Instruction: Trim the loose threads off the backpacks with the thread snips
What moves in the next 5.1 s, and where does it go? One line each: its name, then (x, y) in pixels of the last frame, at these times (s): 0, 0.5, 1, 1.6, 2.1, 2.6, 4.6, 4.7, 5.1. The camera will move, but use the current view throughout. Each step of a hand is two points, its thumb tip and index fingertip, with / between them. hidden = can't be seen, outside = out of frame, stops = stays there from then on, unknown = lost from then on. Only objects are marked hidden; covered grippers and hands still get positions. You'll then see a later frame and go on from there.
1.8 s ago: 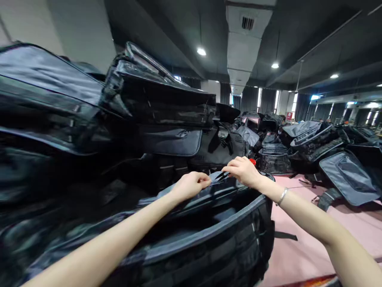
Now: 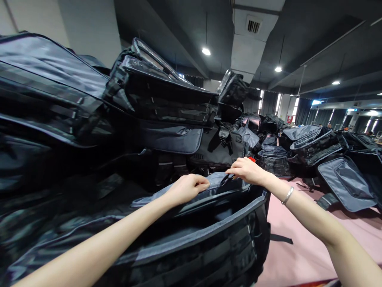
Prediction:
camouflage backpack with gray lining: (197, 235) (196, 238) (197, 237) (197, 238) (195, 244) outside outside outside outside
black thread snips with red end: (229, 177) (228, 177) (229, 177) (217, 183) (222, 186) outside outside outside outside
left hand: (209, 186)/(208, 191) (210, 186)/(208, 191) (209, 186)/(206, 192) (208, 188)/(203, 194) (205, 190)/(204, 194) (182, 192)/(176, 186) outside unknown
right hand: (232, 177)/(226, 173) (229, 175)/(225, 176) (230, 177)/(225, 176) (218, 184)/(213, 180) (223, 192)/(217, 185) outside outside outside outside

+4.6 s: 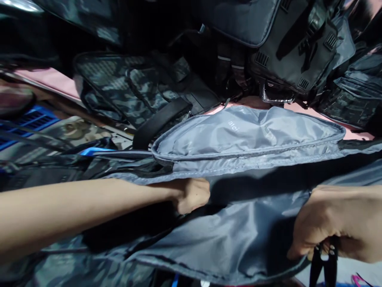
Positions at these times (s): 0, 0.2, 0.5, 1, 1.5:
camouflage backpack with gray lining: (230, 203) (228, 203) (227, 205) (223, 210) (223, 213)
black thread snips with red end: (324, 261) (320, 250) (228, 201) (207, 203) (204, 207)
right hand: (324, 244)/(292, 274) (314, 253)/(299, 269) (226, 212)/(233, 209) (206, 214)/(214, 214) (203, 215)/(212, 215)

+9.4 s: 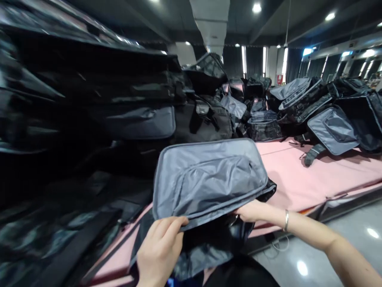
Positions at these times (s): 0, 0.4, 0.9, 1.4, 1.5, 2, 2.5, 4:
camouflage backpack with gray lining: (206, 203) (208, 205) (209, 202) (207, 202) (207, 201) (205, 204) (203, 207) (199, 211)
black thread snips with red end: (234, 218) (256, 228) (250, 225) (250, 228) (251, 227) (257, 237) (256, 229) (241, 227)
left hand: (173, 228)/(186, 224) (185, 245)/(191, 244) (200, 255)/(198, 248) (219, 235)/(217, 235) (223, 226)/(223, 232) (224, 231)/(223, 236) (225, 228)/(226, 240) (222, 231)/(227, 238)
right hand: (242, 213)/(233, 216) (246, 223)/(248, 229) (245, 215)/(250, 228) (242, 220)/(246, 227) (242, 219)/(245, 227) (247, 229)/(244, 233) (245, 221)/(246, 231) (243, 224)/(239, 222)

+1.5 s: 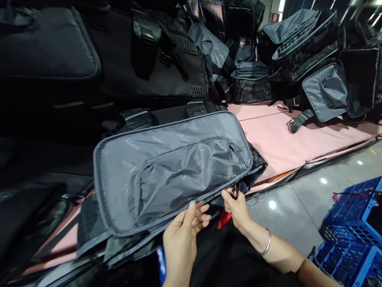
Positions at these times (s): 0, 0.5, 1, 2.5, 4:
camouflage backpack with gray lining: (174, 175) (171, 178) (169, 183) (161, 189) (158, 184)
black thread snips with red end: (233, 198) (239, 206) (238, 200) (221, 201) (255, 197)
left hand: (197, 203)/(200, 205) (200, 207)/(199, 210) (200, 204)/(203, 213) (196, 209)/(204, 212) (198, 203)/(199, 208)
right hand: (222, 191)/(226, 197) (228, 200)/(224, 203) (226, 194)/(227, 201) (224, 198)/(218, 196) (246, 194)/(250, 196)

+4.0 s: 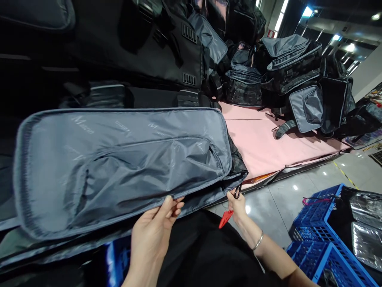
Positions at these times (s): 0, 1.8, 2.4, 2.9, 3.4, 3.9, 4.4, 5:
camouflage backpack with gray lining: (128, 171) (163, 205) (156, 185) (173, 176) (159, 179) (159, 175) (160, 174) (157, 170)
black thread snips with red end: (236, 196) (235, 181) (254, 161) (249, 176) (191, 222) (148, 238) (150, 236) (157, 223)
left hand: (177, 196)/(176, 202) (70, 253)/(71, 251) outside/(10, 258) unknown
right hand: (228, 192)/(231, 195) (225, 183)/(225, 180) (241, 163)/(241, 163) (242, 175)/(241, 171) (186, 226)/(182, 214) (140, 247)/(146, 234) (145, 241)/(146, 239) (147, 233)/(141, 215)

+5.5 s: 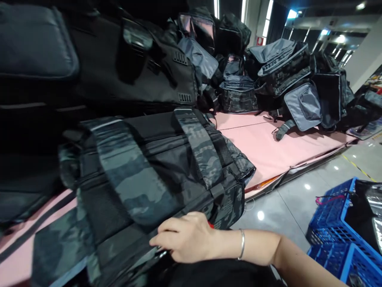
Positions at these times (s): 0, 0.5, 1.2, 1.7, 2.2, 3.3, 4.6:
camouflage backpack with gray lining: (152, 187) (153, 184) (151, 185) (134, 184) (139, 186) (140, 187) (131, 194)
black thread snips with red end: (162, 250) (242, 178) (255, 177) (241, 204) (233, 205) (233, 199) (231, 187)
right hand: (161, 245)/(148, 245) (238, 178)/(237, 173) (248, 174)/(252, 179) (235, 198)/(241, 202) (220, 209)/(225, 201) (221, 203)/(226, 197) (215, 190)/(217, 195)

